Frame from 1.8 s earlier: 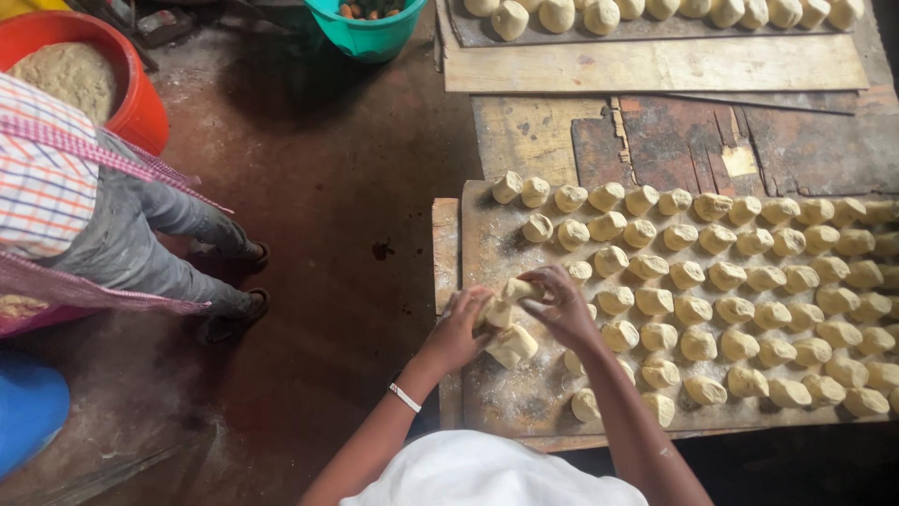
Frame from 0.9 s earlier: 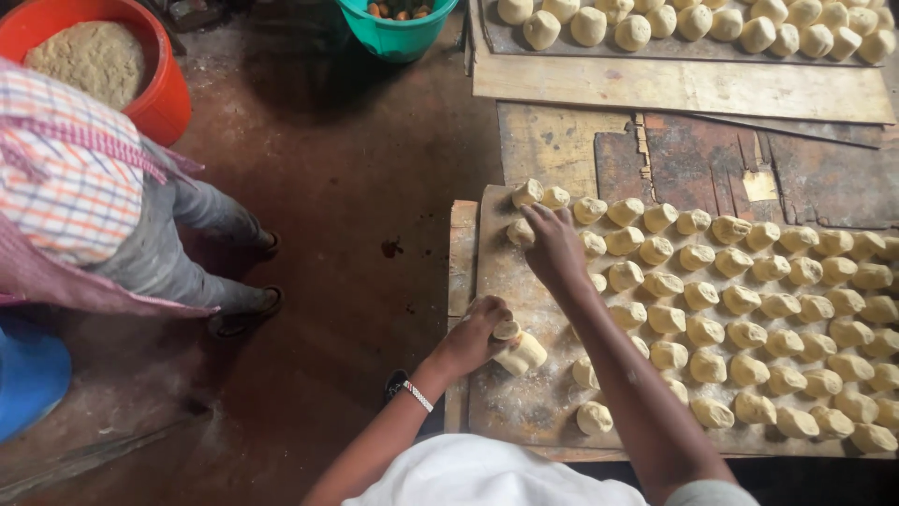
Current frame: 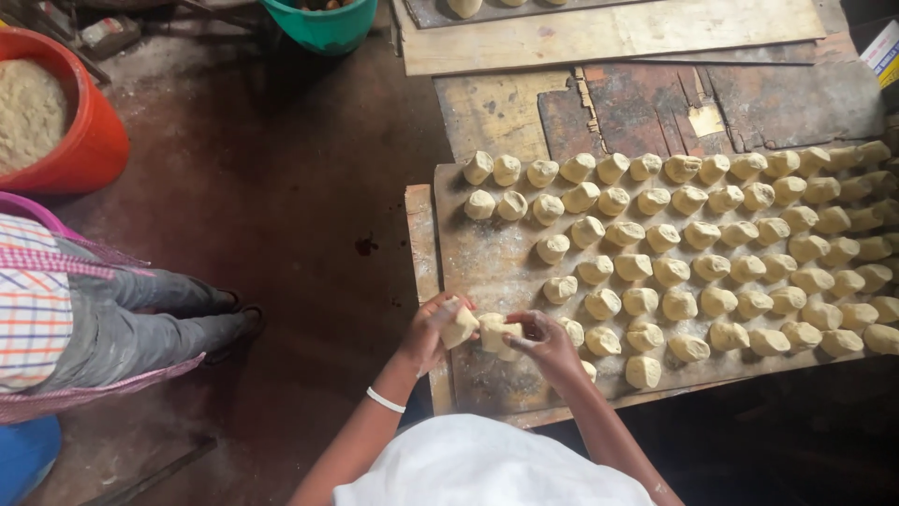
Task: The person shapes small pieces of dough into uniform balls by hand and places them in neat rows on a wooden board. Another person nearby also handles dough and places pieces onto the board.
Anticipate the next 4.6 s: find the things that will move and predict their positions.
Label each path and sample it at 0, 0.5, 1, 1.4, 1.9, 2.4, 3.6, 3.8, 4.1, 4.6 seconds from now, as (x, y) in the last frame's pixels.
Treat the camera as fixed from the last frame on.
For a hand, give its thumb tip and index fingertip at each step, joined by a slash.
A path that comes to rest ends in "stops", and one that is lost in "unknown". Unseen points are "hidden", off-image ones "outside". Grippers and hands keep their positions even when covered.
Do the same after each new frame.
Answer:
small dough ball: (496, 332) (516, 348) (513, 290) (511, 249) (505, 243) (521, 246) stops
small dough ball: hidden hidden (464, 314) (459, 320) (457, 310) (491, 273) (490, 247) stops
small dough ball: hidden hidden (446, 340) (443, 345) (439, 337) (444, 334) (501, 336) (552, 303) (536, 289) (534, 297)
small dough ball: hidden hidden hidden hidden hidden hidden (479, 358) (472, 355) (459, 358) (479, 336)
left hand: (462, 302)/(474, 300) (492, 346)/(498, 322) (461, 322)/(461, 300) (458, 327)/(460, 306) (453, 315)/(457, 295) (453, 317)/(455, 282) (487, 349)/(488, 322) (480, 353)/(487, 335) (466, 353)/(475, 338) (458, 334)/(470, 316)
right hand: (504, 339)/(510, 317) (510, 352)/(506, 319) (541, 250)/(540, 227) (504, 258)/(506, 232) (501, 257)/(507, 220) (489, 283)/(490, 267) (506, 345)/(509, 325) (544, 311)/(547, 293) (528, 300)/(531, 275) (468, 352)/(467, 326)

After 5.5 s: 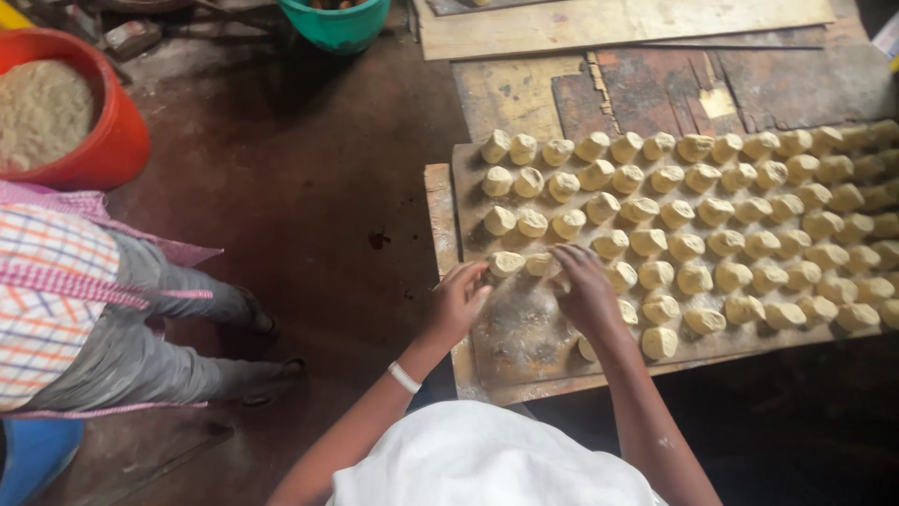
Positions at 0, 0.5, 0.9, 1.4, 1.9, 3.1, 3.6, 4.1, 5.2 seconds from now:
bunch of dough pieces: hidden hidden hidden hidden hidden hidden (362, 168) (362, 168) (537, 347)
left hand: (489, 290)/(484, 265) (517, 268)/(520, 251) (515, 264)/(516, 247) (513, 251)/(509, 237) (508, 222)/(507, 210) (454, 321)/(455, 308) (503, 354)/(494, 336) (479, 353)/(472, 342) (533, 383)/(517, 316)
right hand: (549, 284)/(552, 249) (536, 278)/(524, 253) (524, 270)/(525, 252) (520, 262)/(532, 245) (525, 229)/(515, 211) (714, 303)/(715, 286) (757, 348)/(753, 333) (720, 359)/(712, 344) (549, 378)/(547, 309)

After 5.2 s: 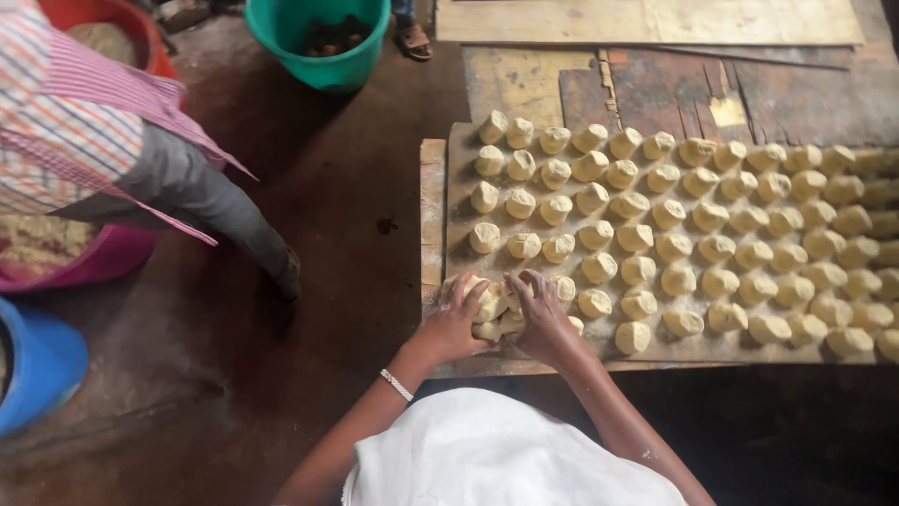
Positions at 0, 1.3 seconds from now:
bunch of dough pieces: (494, 308) (550, 156)
left hand: (493, 350)/(486, 284) (528, 129)/(531, 129)
right hand: (507, 343)/(511, 275) (556, 174)/(588, 132)

